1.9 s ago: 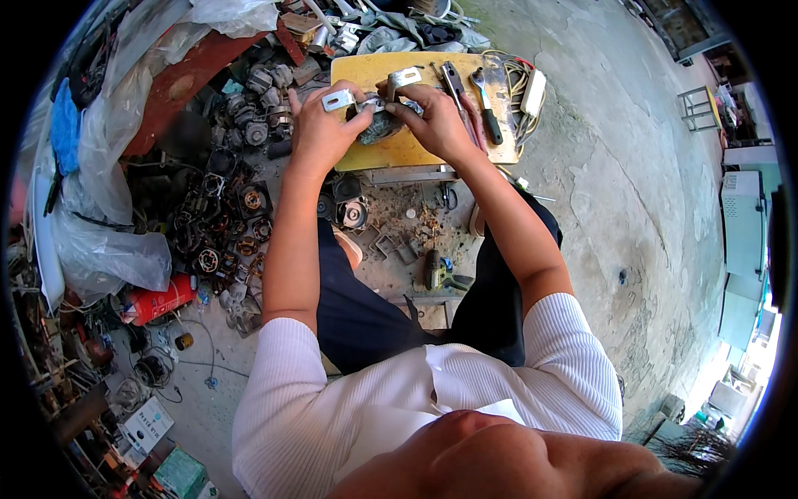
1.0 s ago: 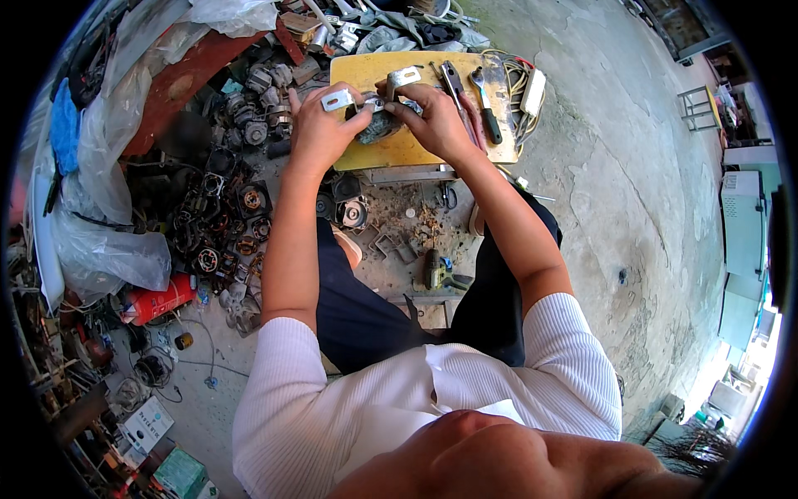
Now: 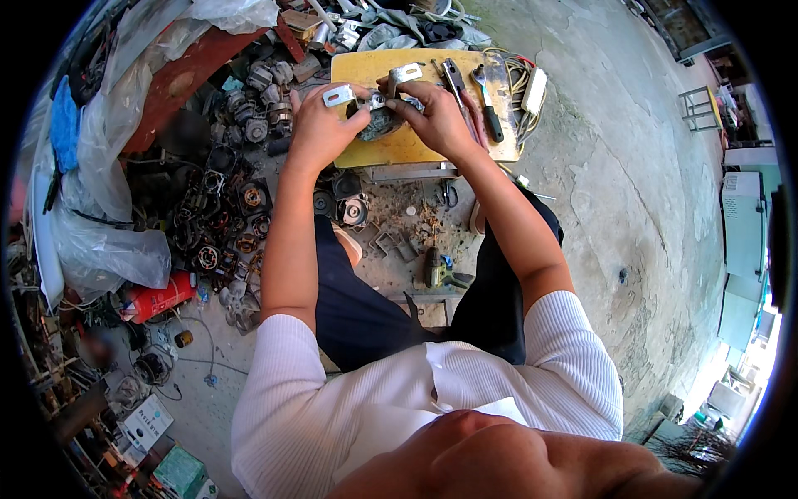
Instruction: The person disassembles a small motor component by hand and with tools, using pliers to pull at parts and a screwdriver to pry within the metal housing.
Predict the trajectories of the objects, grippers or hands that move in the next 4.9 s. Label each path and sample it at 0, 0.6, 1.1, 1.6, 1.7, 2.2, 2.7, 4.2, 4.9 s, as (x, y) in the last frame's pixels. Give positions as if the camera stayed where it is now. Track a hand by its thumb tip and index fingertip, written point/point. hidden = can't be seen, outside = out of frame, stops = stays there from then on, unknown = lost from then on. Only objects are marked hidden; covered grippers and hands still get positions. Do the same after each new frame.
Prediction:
slotted metal mounting bracket: (374, 99) (374, 99) (373, 99) (377, 98) (372, 99) (360, 97) stops
right hand: (391, 106)/(385, 85) (393, 105)/(386, 85) (392, 105)/(385, 85) (406, 88)/(421, 46) (388, 96)/(377, 83) (376, 95)/(385, 89) (379, 97)/(388, 92) (373, 92)/(379, 86) (375, 91)/(379, 88)

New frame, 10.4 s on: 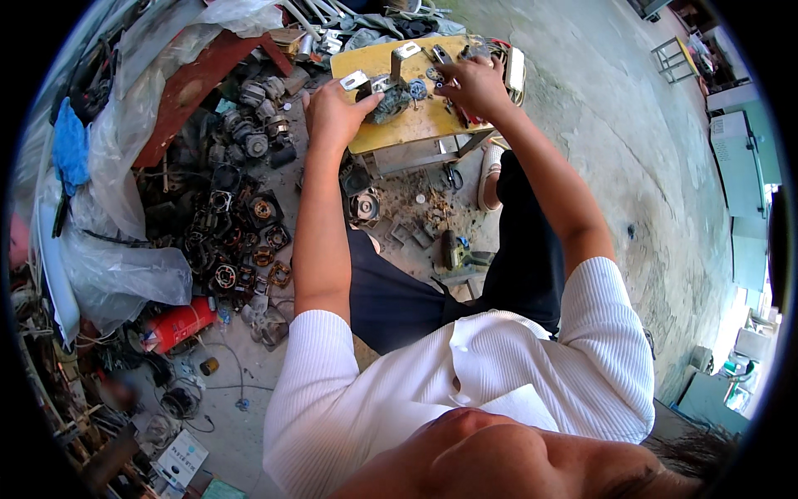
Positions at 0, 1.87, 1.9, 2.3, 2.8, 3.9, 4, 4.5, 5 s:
grey finned motor housing: (388, 102) (381, 98) (381, 98) (381, 98) (378, 101) (376, 102) (376, 102) (373, 97) (373, 94)
ratchet wrench with black handle: hidden (480, 80) (480, 80) (480, 80) (480, 80) (476, 65) (476, 55) (464, 41) (486, 51)
left hand: (375, 98)/(356, 85) (335, 84)/(323, 74) (334, 85)/(322, 74) (382, 121)/(347, 79) (381, 122)/(357, 82) (380, 124)/(353, 89) (380, 124)/(353, 89) (377, 108)/(347, 92) (367, 95)/(358, 91)
right hand: (435, 90)/(439, 71) (419, 226)/(410, 219) (422, 215)/(410, 210) (467, 47)/(459, 41) (487, 40)/(484, 34) (468, 74)/(482, 74) (469, 61)/(478, 59) (456, 54)/(455, 44) (482, 57)/(487, 56)

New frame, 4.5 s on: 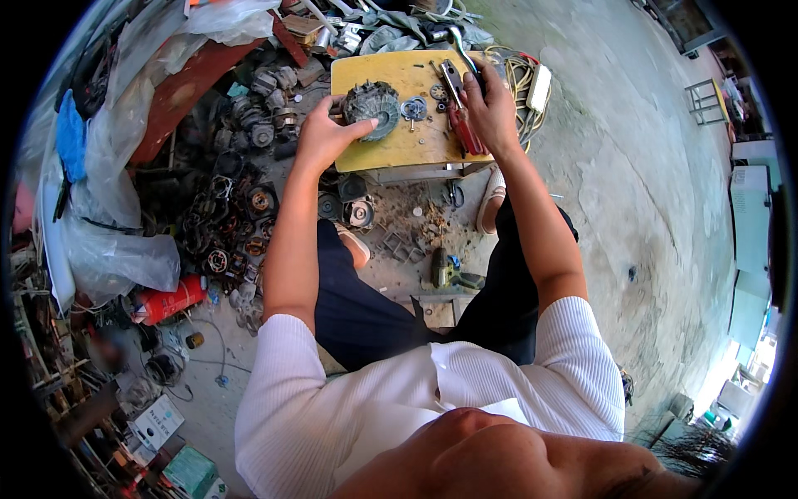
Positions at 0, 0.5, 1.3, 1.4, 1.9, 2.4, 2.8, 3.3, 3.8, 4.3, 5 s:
grey finned motor housing: (372, 110) (368, 110) (321, 87) (315, 85) (302, 83) (289, 78) (288, 81) (290, 84) (304, 85) (399, 191) (406, 210)
ratchet wrench with black handle: (471, 64) (500, 75) (506, 86) (506, 89) (507, 105) stops
red-handled screwdriver: (459, 110) (459, 110) (459, 110) (459, 110) (459, 110) (459, 110) (459, 110) (467, 103) (534, 74) (501, 162) (463, 220)
left hand: (373, 124)/(347, 100) (359, 112)/(356, 103) (300, 88)/(312, 94) (291, 89)/(304, 94) (279, 80)/(293, 87) (267, 77)/(283, 90) (265, 80)/(282, 90) (267, 84)/(281, 93) (280, 83)/(300, 86) (399, 196)/(385, 176) (412, 214)/(383, 201)
right hand: (465, 75)/(467, 62) (497, 79)/(505, 77) (494, 73)/(503, 72) (468, 86)/(470, 87) (524, 67)/(506, 63) (578, 72)/(572, 65) (523, 71)/(523, 68) (463, 106)/(485, 107) (536, 58)/(527, 58) (514, 142)/(508, 142) (453, 217)/(457, 208)

